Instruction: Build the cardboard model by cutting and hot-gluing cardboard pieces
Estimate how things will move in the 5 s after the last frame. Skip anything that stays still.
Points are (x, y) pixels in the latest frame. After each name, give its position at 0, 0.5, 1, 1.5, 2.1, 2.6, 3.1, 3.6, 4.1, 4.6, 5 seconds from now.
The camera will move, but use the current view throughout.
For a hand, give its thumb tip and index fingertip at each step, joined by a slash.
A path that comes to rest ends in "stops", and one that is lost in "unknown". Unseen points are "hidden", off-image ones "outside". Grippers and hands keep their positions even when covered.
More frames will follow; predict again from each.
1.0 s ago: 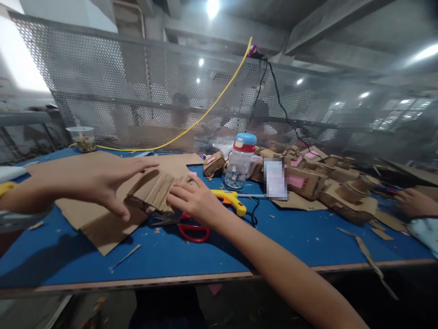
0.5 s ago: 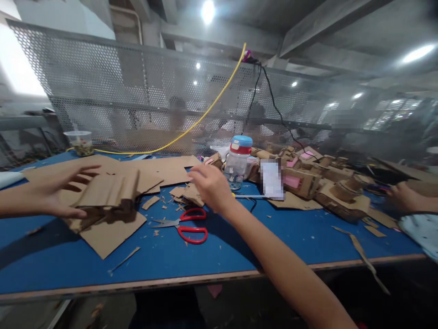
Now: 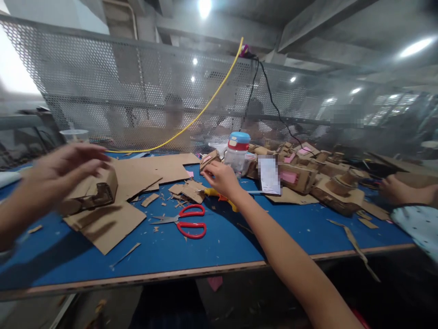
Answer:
red-handled scissors: (182, 220) (179, 225) (181, 229) (203, 172) (188, 173) (206, 162) (210, 162) (227, 157) (204, 166) (196, 174) (187, 184)
small cardboard strip: (150, 199) (154, 196) (157, 167) (160, 133) (181, 173) hidden hidden hidden (173, 171) (181, 157) (177, 156)
left hand: (107, 171)/(109, 159) (151, 199)/(154, 200) unknown
right hand: (201, 173)/(202, 176) (188, 234)/(190, 224) (193, 231)/(190, 223) (189, 169)/(197, 165) (177, 170)/(191, 165) (201, 159)/(210, 156) (206, 158)/(215, 157) (219, 157)/(228, 158) (198, 161)/(209, 159) (185, 161)/(195, 165) (171, 172)/(179, 181)

